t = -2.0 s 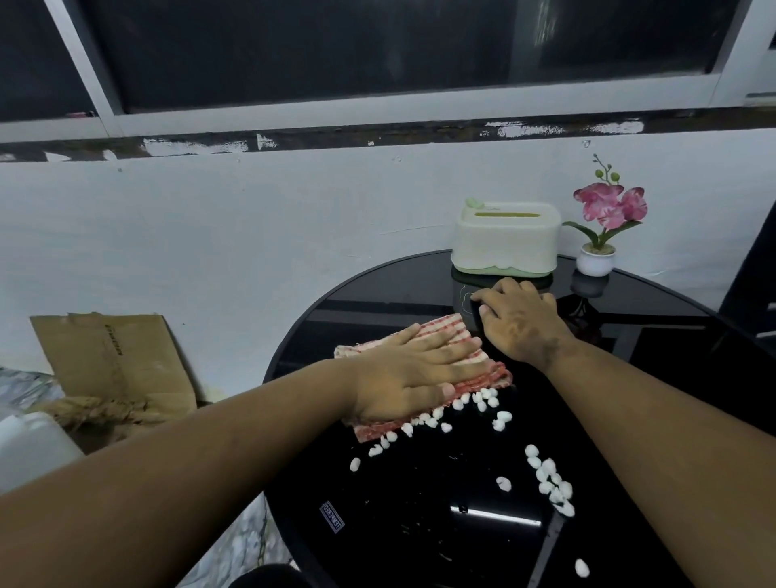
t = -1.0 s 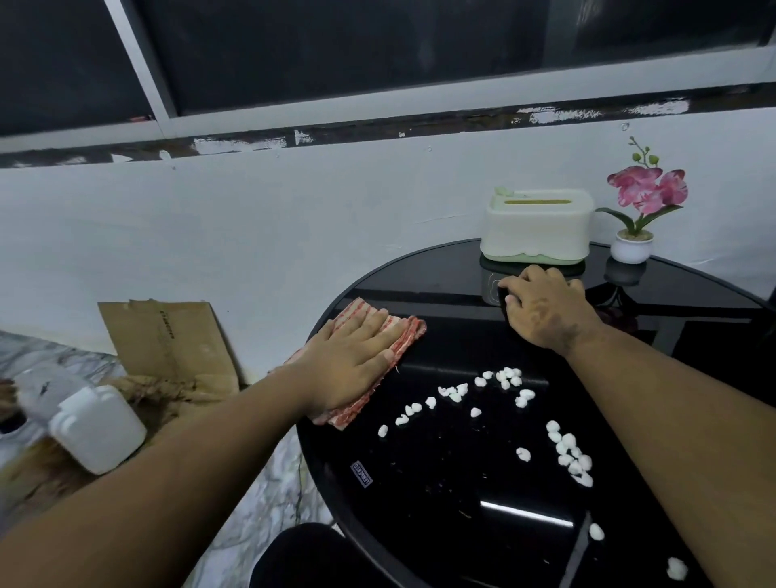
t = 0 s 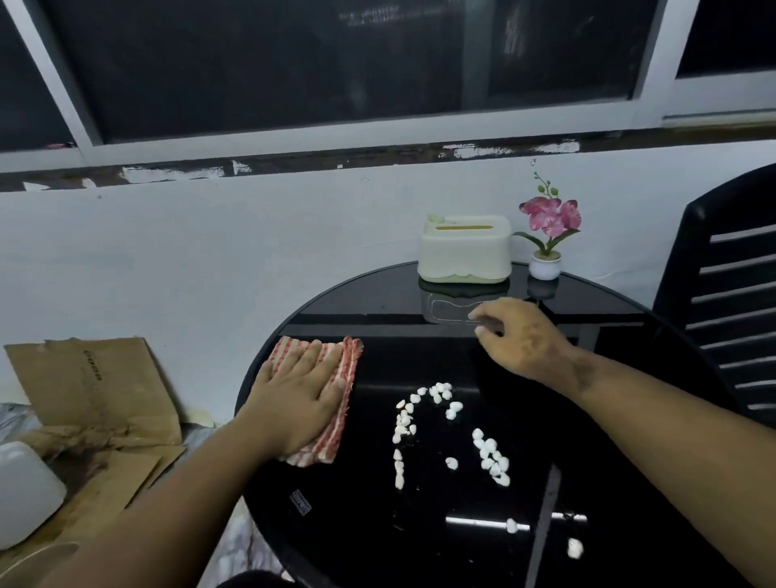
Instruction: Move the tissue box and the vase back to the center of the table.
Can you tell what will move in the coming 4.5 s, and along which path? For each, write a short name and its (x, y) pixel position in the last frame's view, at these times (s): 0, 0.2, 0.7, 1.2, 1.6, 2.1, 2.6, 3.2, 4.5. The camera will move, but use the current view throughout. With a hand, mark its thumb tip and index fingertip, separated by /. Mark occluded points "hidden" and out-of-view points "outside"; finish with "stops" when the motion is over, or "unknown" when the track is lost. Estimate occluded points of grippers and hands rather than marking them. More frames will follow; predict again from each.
red and white striped cloth: (310, 398) (336, 354) (401, 376) (411, 386) (379, 347) (337, 469) (364, 514) (381, 430) (350, 479)
bunch of small white pebbles: (443, 430) (443, 430) (444, 427) (452, 444) (452, 444) (453, 441) (465, 449) (466, 446) (485, 466)
left hand: (340, 376)/(339, 339) (361, 342)/(364, 314) (422, 376)/(448, 345) (431, 386)/(459, 357) (402, 342)/(413, 316) (383, 444)/(390, 386) (415, 473)/(397, 410) (428, 409)/(428, 362) (407, 439)/(379, 382)
right hand: (475, 329)/(467, 318) (522, 398)/(506, 364) (532, 423)/(516, 386) (556, 403)/(542, 383) (567, 452)/(552, 413) stops

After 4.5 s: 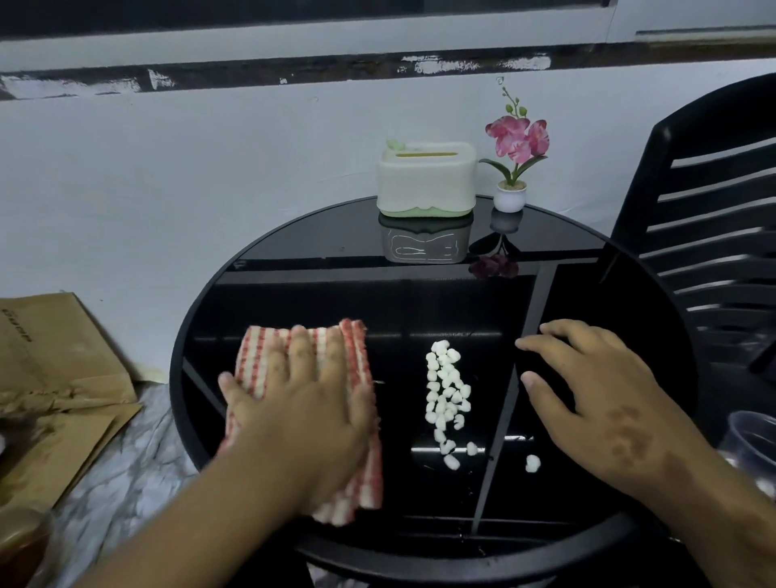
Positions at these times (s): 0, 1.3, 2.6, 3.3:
red and white striped cloth: (303, 416) (448, 348) (495, 312) (570, 285)
bunch of small white pebbles: (446, 394) (450, 425) stops
left hand: (365, 372)/(333, 316) (469, 355)/(517, 337) (434, 286)/(430, 270) (319, 361)/(318, 313)
right hand: (528, 374)/(513, 338) (590, 327)/(573, 317) (560, 285)/(578, 272) (538, 271)/(526, 247)

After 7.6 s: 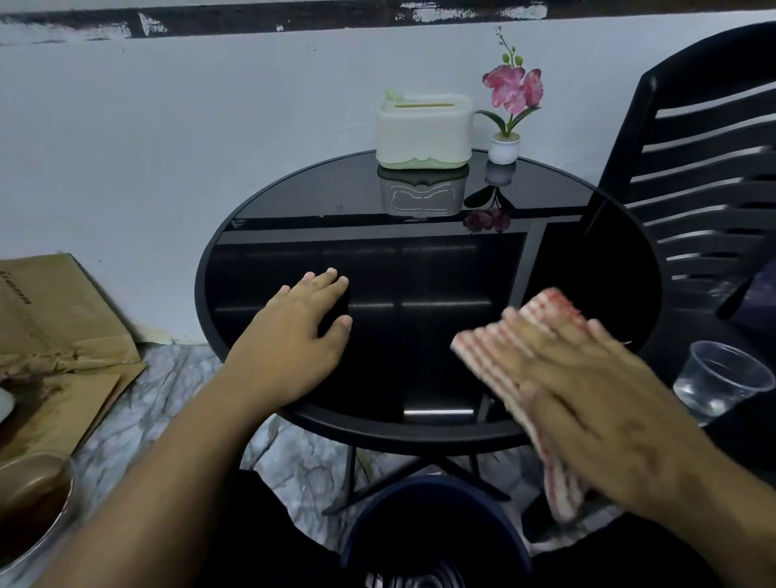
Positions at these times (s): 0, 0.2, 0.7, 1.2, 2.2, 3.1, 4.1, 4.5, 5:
red and white striped cloth: (540, 382) (587, 329) (601, 288) (582, 252) stops
white and green tissue box: (423, 132) (423, 132) (423, 132) (423, 132) (392, 136) (332, 185) stops
small white vase with pink orchid: (507, 125) (507, 125) (507, 125) (507, 125) (507, 125) (507, 125) (506, 129) (476, 139) (433, 172)
left hand: (345, 311)/(347, 266) (345, 311)/(347, 266) (352, 304)/(351, 266) (380, 152)/(357, 130) (362, 136)/(355, 117) (295, 184)/(278, 163) (370, 192)/(361, 147) stops
right hand: (526, 381)/(476, 330) (550, 297)/(541, 254) (566, 242)/(582, 214) (451, 158)/(470, 110) (410, 142)/(443, 103) (363, 192)/(387, 142) (498, 153)/(486, 144) (472, 165)/(453, 154) (432, 196)/(419, 186)

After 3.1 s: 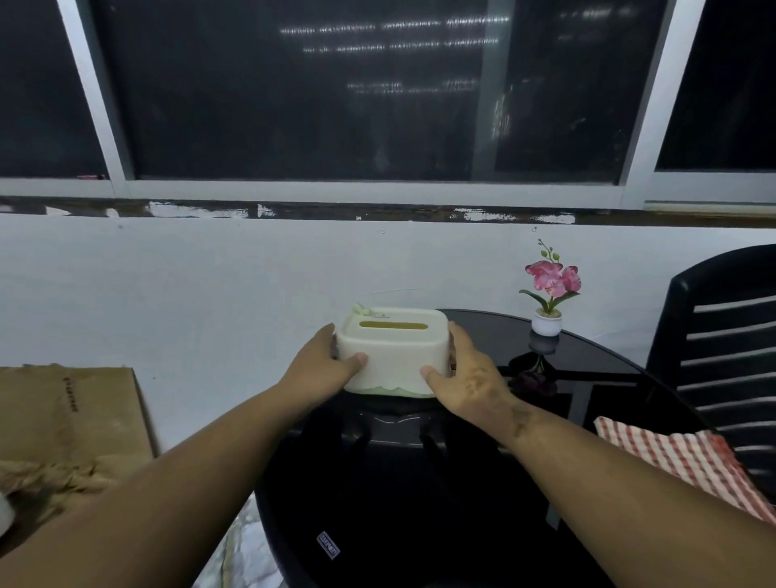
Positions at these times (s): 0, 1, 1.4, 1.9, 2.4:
small white vase with pink orchid: (548, 307) (548, 307) (524, 320) (487, 348) (485, 351)
left hand: (364, 353)/(350, 331) (429, 365)/(422, 322) stops
right hand: (423, 365)/(446, 321) (543, 327)/(530, 317) (521, 341)/(503, 330) (485, 370)/(472, 357) (477, 379)/(465, 356)

